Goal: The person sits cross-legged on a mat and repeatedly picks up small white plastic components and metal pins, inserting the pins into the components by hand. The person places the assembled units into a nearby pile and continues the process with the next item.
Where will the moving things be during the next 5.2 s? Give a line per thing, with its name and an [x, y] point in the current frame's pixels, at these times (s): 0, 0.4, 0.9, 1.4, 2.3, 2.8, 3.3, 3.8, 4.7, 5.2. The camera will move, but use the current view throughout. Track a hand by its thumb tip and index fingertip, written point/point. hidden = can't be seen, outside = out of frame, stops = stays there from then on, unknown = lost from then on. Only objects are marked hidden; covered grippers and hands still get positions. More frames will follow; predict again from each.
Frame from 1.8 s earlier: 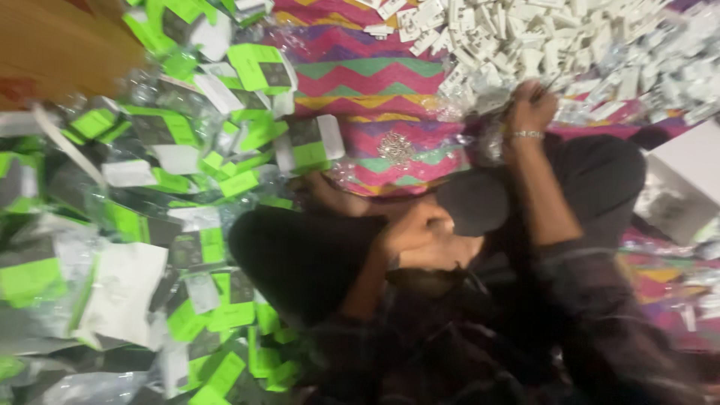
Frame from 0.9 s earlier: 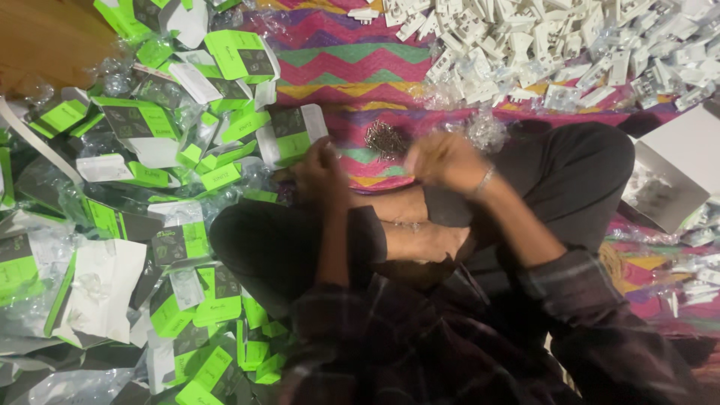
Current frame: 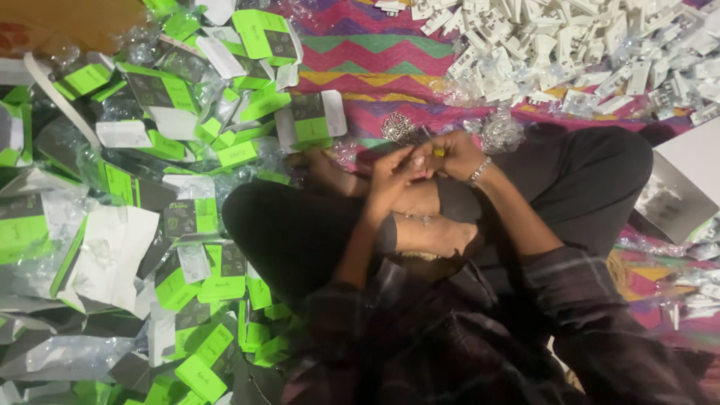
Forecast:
small yellow-handled screwdriver: [435, 147] [424, 156] [410, 166] [408, 159] [405, 149] [503, 106] [479, 107] [481, 107] [483, 108] [434, 143]
small clear screw packet: [417, 163] [399, 155] [398, 157] [396, 157] [392, 156] [391, 148] [377, 149] [284, 180] [305, 223] [305, 223]
left hand: [415, 160]/[413, 149] [401, 153]/[406, 153] [395, 151]/[398, 149] [389, 157]/[390, 154] [393, 149]/[400, 152] [393, 153]/[393, 149] [385, 144]/[382, 142] [298, 159]/[290, 156] [409, 157]/[405, 152] [420, 157]/[423, 154]
right hand: [422, 161]/[418, 158] [431, 140]/[431, 140] [416, 172]/[404, 162] [401, 179]/[396, 170] [392, 152]/[389, 155] [491, 96]/[485, 104] [463, 105]/[460, 119] [396, 193]/[393, 188] [468, 119]/[474, 116] [426, 155]/[425, 156]

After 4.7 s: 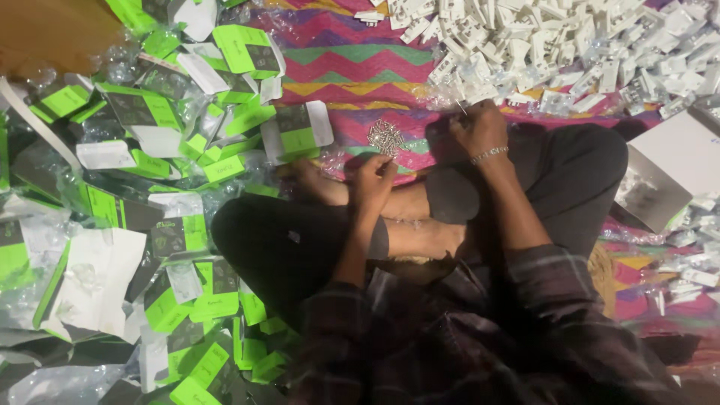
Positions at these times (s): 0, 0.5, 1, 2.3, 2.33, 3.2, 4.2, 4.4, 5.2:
small yellow-handled screwdriver: [465, 111] [420, 148] [411, 153] hidden hidden [397, 147] [436, 145] [428, 149] [420, 153]
small clear screw packet: hidden [408, 164] [394, 152] [402, 163] [398, 160] [385, 154] [377, 154] [372, 149] [374, 155]
left hand: [396, 163]/[391, 157] [406, 162]/[409, 159] [392, 152]/[396, 150] [403, 163]/[400, 154] [402, 163]/[396, 150] [387, 152]/[394, 157] [382, 150]/[379, 143] [377, 149]/[372, 135] [376, 153]/[373, 144]
right hand: [451, 123]/[457, 120] [413, 160]/[412, 161] [413, 159]/[409, 155] [401, 138]/[400, 144] [398, 140]/[397, 148] [388, 144]/[389, 154] [425, 152]/[433, 152] [421, 155]/[426, 153] [414, 159]/[424, 160]

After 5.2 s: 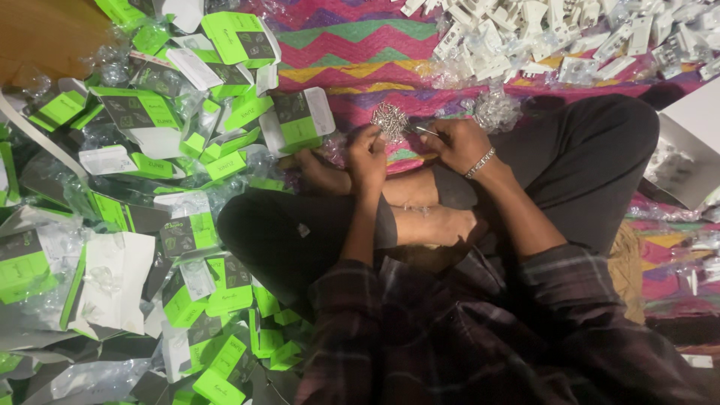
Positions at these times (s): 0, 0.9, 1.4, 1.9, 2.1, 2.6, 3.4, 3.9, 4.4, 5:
small yellow-handled screwdriver: [430, 133] [428, 134] [455, 100] hidden hidden hidden [438, 120] [425, 128] [422, 130] [408, 146]
small clear screw packet: hidden hidden hidden hidden hidden hidden [412, 142] [410, 146] [406, 146] [395, 143]
left hand: [384, 134]/[381, 125] [383, 134]/[379, 120] [296, 155]/[295, 158] [298, 170]/[292, 167] [380, 137]/[378, 136] [374, 135]/[374, 132] [408, 144]/[412, 136] [411, 148]/[412, 138] [411, 145]/[414, 145] [394, 133]/[396, 133]
right hand: [423, 140]/[434, 139] [421, 141]/[430, 139] [434, 110]/[432, 111] [450, 129]/[450, 100] [475, 115]/[472, 90] [502, 90]/[506, 79] [417, 136]/[418, 133] [413, 140]/[412, 138] [416, 149]/[415, 138] [415, 153]/[411, 146]

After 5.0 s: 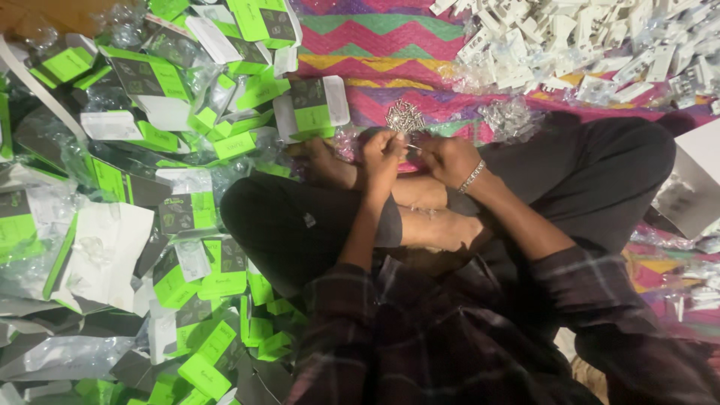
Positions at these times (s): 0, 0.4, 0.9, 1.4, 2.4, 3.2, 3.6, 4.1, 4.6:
small yellow-handled screwdriver: [415, 147] [414, 148] [412, 143] [409, 138] [490, 112] hidden hidden hidden [423, 130]
small clear screw packet: hidden hidden hidden hidden hidden hidden hidden [437, 107] [404, 147]
left hand: [402, 133]/[404, 133] [404, 136]/[406, 133] [408, 156]/[415, 150] [400, 142]/[387, 124] [379, 123]/[363, 103] [169, 170]/[107, 181] [325, 137]/[320, 136] [384, 145]/[384, 146] [404, 143]/[407, 146]
right hand: [422, 155]/[418, 148] [419, 154]/[416, 147] [427, 136]/[429, 135] [404, 137]/[395, 139] [470, 111]/[481, 128] [350, 246]/[346, 245] [455, 111]/[454, 107] [428, 122]/[436, 112] [413, 146]/[412, 137]

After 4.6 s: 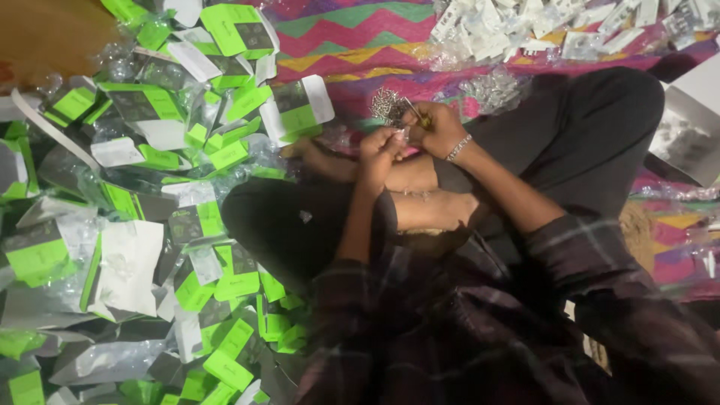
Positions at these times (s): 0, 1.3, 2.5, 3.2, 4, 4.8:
small yellow-handled screwdriver: [419, 115] [405, 128] [410, 125] [427, 110] [414, 106] [421, 109]
small clear screw packet: [402, 135] [393, 128] [398, 130] [413, 128] [399, 123] [405, 121]
left hand: [401, 131]/[405, 133] [393, 120]/[395, 119] [402, 131]/[404, 128] [413, 135]/[414, 135] [403, 128]/[401, 124] [407, 127]/[409, 124]
right hand: [411, 133]/[408, 124] [416, 136]/[406, 123] [401, 134]/[395, 124] [415, 111]/[417, 119] [397, 119]/[398, 121] [406, 110]/[406, 124]

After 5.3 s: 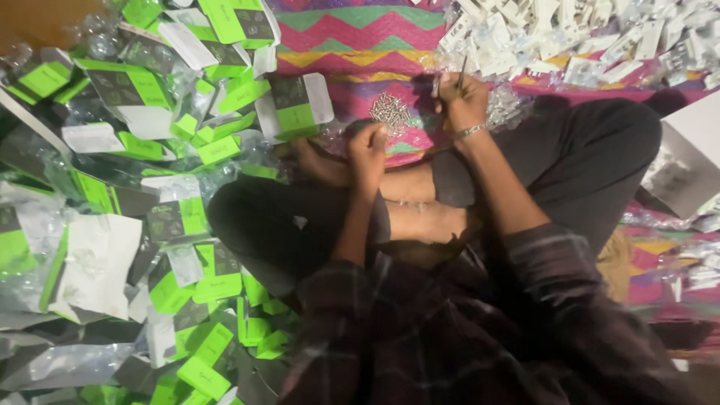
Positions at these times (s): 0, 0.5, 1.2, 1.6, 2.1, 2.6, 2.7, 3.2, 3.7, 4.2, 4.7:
small yellow-handled screwdriver: [461, 79] [428, 100] [421, 105] [420, 103] hidden hidden hidden [400, 105] [403, 107] [406, 109] [410, 110]
small clear screw packet: hidden [404, 114] [400, 120] [399, 121] [396, 119] [392, 114] [391, 113] [386, 108] [392, 114] [398, 120] [398, 122]
left hand: [388, 132]/[390, 128] [391, 126]/[390, 116] [394, 125]/[391, 118] [395, 120]/[397, 113] [396, 127]/[397, 125] [389, 107]/[390, 114] [391, 101]/[395, 112] [389, 106]/[393, 112] [400, 117]/[402, 114] stops
right hand: [438, 74]/[435, 86] [410, 113]/[410, 111] [406, 118]/[406, 114] [405, 119]/[404, 115] [403, 123]/[397, 114] [390, 115]/[386, 114] [388, 110]/[389, 110] [390, 114]/[390, 116] [392, 110]/[391, 108] [401, 114]/[398, 121] [401, 120]/[404, 126]

